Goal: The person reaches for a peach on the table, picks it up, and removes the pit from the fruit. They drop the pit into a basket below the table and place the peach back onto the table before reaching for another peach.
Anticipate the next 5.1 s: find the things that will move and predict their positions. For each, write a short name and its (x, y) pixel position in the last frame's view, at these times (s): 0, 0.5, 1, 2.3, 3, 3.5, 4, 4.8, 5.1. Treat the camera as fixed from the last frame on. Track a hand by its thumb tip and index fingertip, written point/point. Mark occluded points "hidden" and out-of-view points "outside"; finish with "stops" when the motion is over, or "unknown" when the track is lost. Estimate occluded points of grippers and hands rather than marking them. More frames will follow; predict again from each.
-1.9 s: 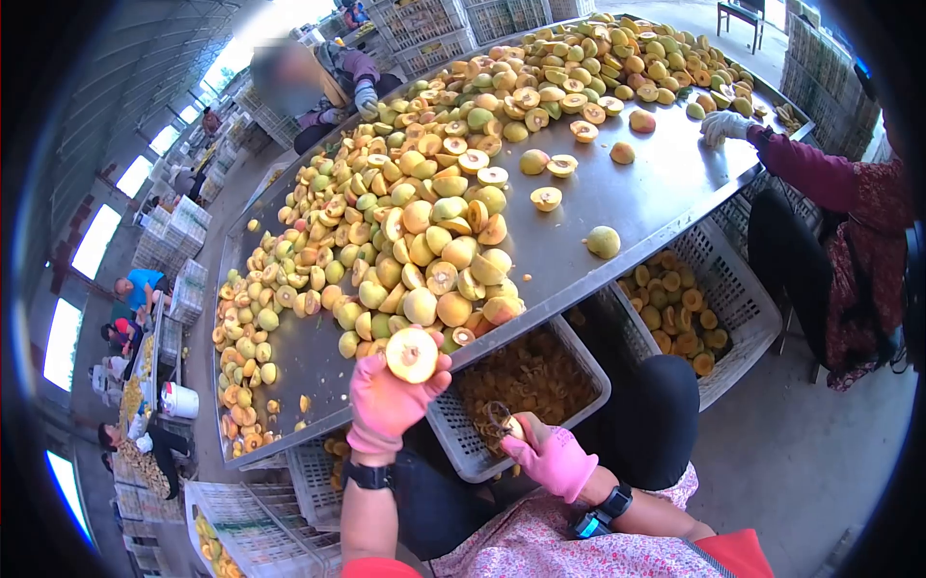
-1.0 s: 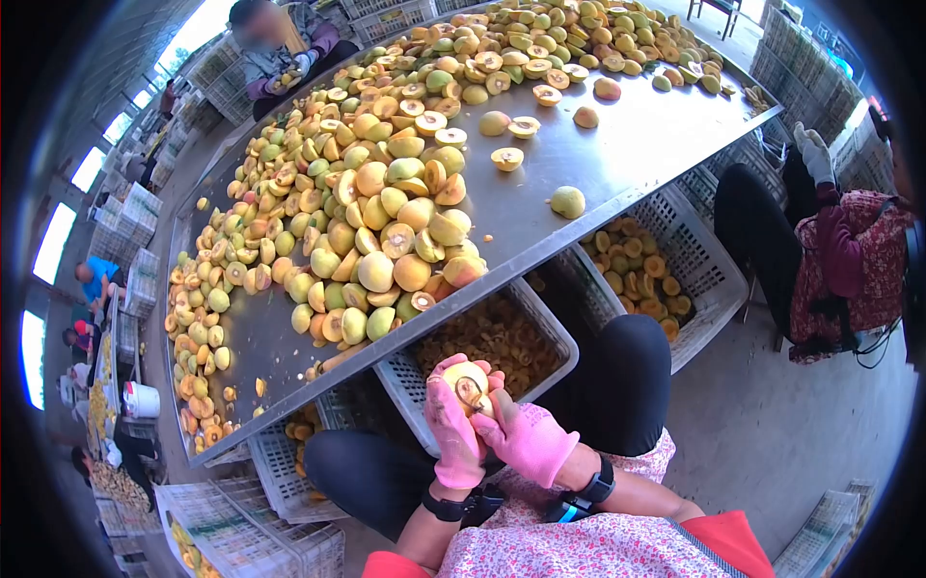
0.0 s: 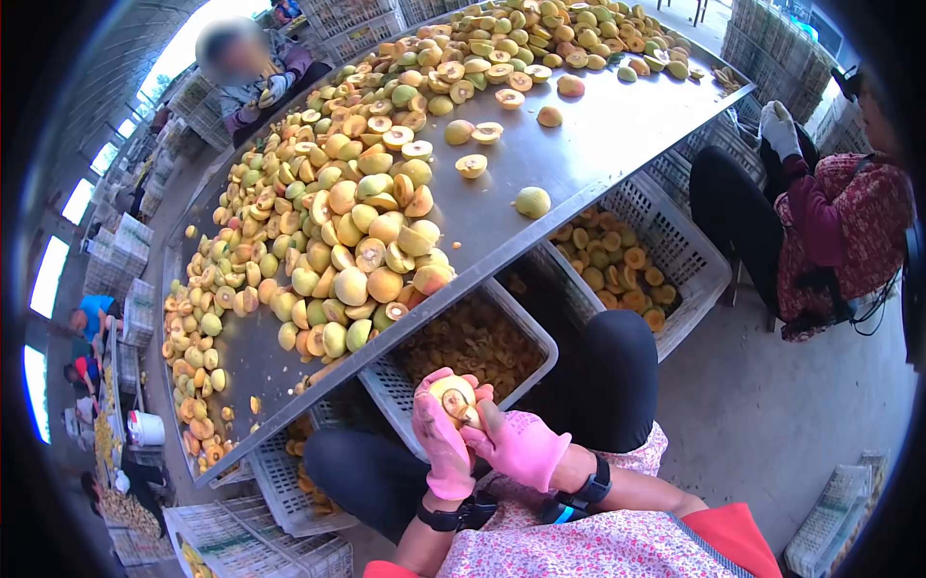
pitting tool with metal loop: (467, 413) (465, 427) (466, 434) (460, 394) (444, 426) (455, 447) (451, 457) (473, 408) (466, 414)
yellow peach half: hidden hidden hidden (343, 327) (424, 417) (438, 430) (440, 429) hidden hidden
yellow-green peach half: (334, 338) (334, 338) (334, 338) (334, 338) (334, 338) (334, 338) (334, 338) (334, 338) (315, 344)
left hand: (412, 396)/(445, 374) (414, 407)/(451, 383) (406, 405)/(460, 382) (311, 315)/(353, 298) (380, 402)/(421, 387) (396, 402)/(450, 409) (400, 395)/(461, 409) (341, 358)/(344, 316) (288, 323)/(324, 325)
right hand: (463, 435)/(479, 419) (459, 440)/(471, 442) (470, 438)/(474, 469) (458, 417)/(463, 399) (442, 450)/(461, 436) (452, 464)/(464, 459) (459, 468)/(467, 493) (469, 418)/(474, 432) (461, 429)/(466, 434)

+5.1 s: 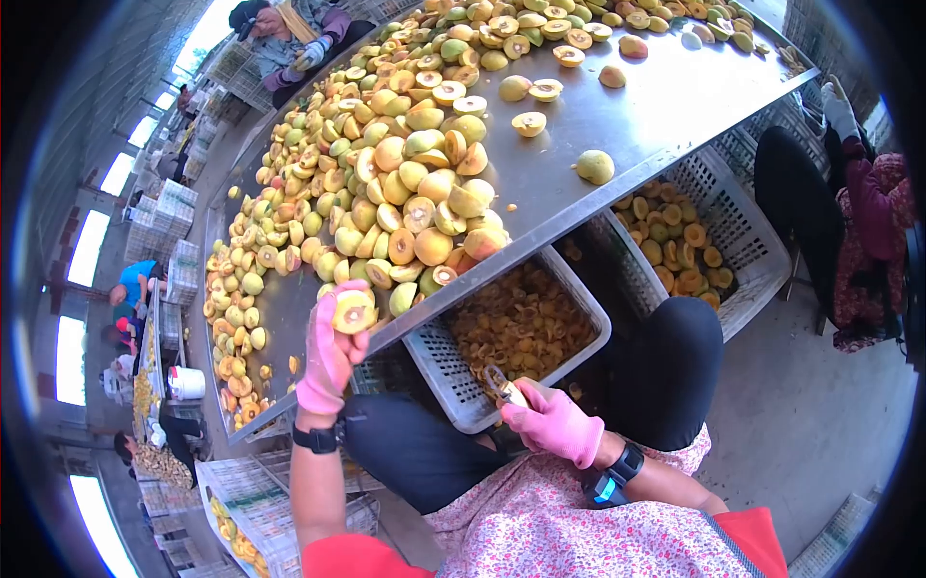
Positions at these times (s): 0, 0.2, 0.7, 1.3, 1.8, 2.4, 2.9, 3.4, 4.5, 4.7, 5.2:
pitting tool with metal loop: (509, 392) (486, 406) (496, 409) (495, 435) (493, 441) (508, 443) (513, 430) (502, 364) (452, 384) (449, 377) (450, 387)
yellow-green peach half: (353, 311) (426, 371) (468, 398) (474, 418) (479, 424) (490, 418) (503, 402) (296, 407) hidden hidden hidden
yellow-orange peach half: (358, 304) (358, 304) (358, 304) (358, 304) (358, 304) (358, 304) (358, 304) (358, 304) (424, 357) (426, 367) (430, 371)
left hand: (324, 290)/(365, 290) (387, 345)/(445, 352) (429, 387)/(467, 366) (444, 422)/(478, 388) (450, 407)/(490, 400) (454, 395)/(503, 396) (477, 365)/(518, 385) (286, 387)/(296, 387) (388, 327)/(438, 338) (389, 342)/(433, 342) (396, 349)/(434, 352)
right hand: (502, 408)/(507, 412) (482, 427)/(495, 415) (487, 432)/(513, 422) (486, 453)/(497, 449) (490, 452)/(500, 470) (513, 436)/(518, 471) (521, 417)/(526, 455) (513, 383)/(519, 358) (445, 409)/(464, 388) (442, 399)/(462, 385) (439, 407)/(464, 395)

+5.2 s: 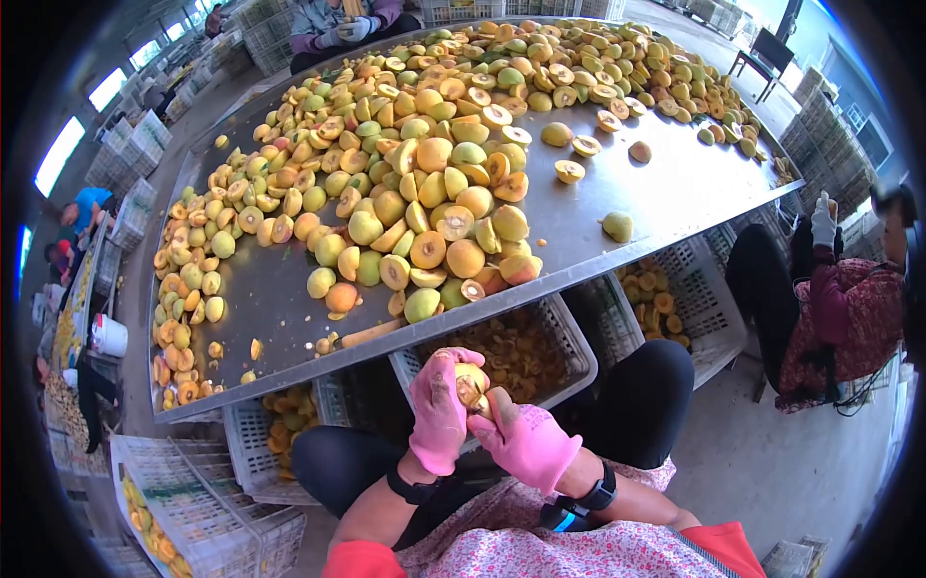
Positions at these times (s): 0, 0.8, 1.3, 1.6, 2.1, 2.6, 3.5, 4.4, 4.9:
pitting tool with metal loop: (480, 403) (498, 424) (503, 388) (510, 402) (499, 402) (487, 390) (491, 403) (511, 414) (524, 391)
yellow-orange peach half: (467, 384) (487, 400) (419, 369) hidden hidden hidden hidden hidden hidden
yellow-green peach half: (321, 282) (321, 282) (321, 282) (321, 282) (310, 282) (472, 369) (486, 383) (501, 388) (376, 390)
left hand: (440, 355)/(475, 365) (465, 361)/(504, 386) (389, 333)/(423, 342) (259, 383)/(236, 376) (311, 266)/(314, 265) (427, 344)/(480, 340) (463, 359)/(492, 357) (475, 346)/(513, 365) (334, 366)/(370, 349)
right hand: (469, 423)/(491, 413) (511, 415)/(506, 454) (504, 407)/(515, 403) (506, 413)/(520, 401) (495, 420)/(504, 406) (480, 414)/(493, 374) (486, 423)/(493, 405) (516, 408)/(512, 441) (526, 403)/(507, 420)

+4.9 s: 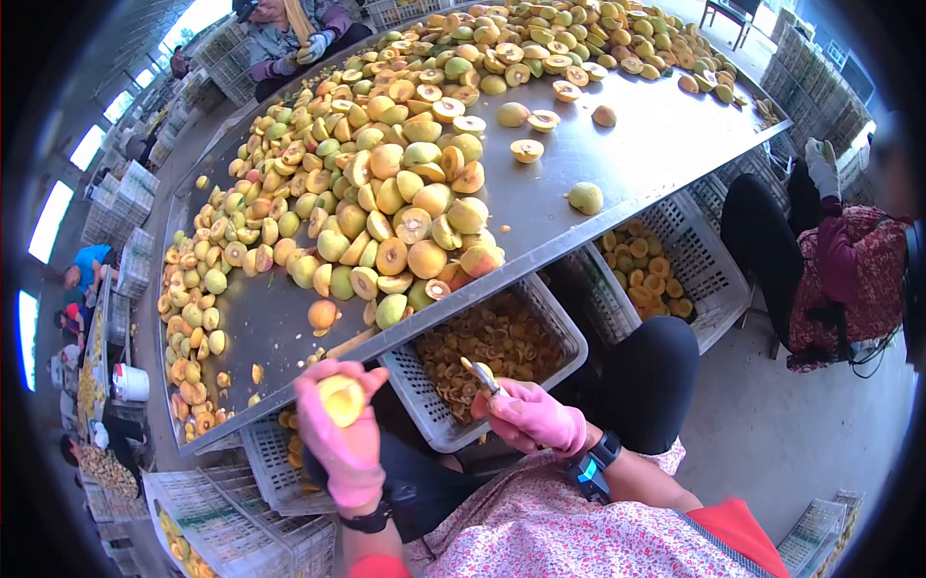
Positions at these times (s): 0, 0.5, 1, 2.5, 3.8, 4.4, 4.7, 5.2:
pitting tool with metal loop: (491, 386) (524, 402) (458, 408) (533, 392) (497, 390) (521, 362) (505, 385) (514, 386)
small orange peach half: (323, 314) (323, 314) (389, 378) (468, 389) (464, 407) (413, 411) hidden hidden
green peach half: (391, 311) (391, 311) (391, 311) (391, 311) (391, 311) (391, 311) (391, 311) (366, 308)
left hand: (297, 383)/(329, 363) (325, 326)/(311, 306) (355, 354)/(408, 357) (468, 381)/(476, 365) (482, 419)/(464, 406) (439, 411)/(419, 386) (308, 399)/(271, 374) (354, 289)/(370, 294)
right hand: (490, 398)/(480, 415) (520, 415)/(530, 385) (453, 428)/(468, 413) (545, 378)/(535, 422) (504, 400)/(510, 391) (506, 382)/(512, 371) (504, 397)/(512, 369) (515, 397)/(522, 385)

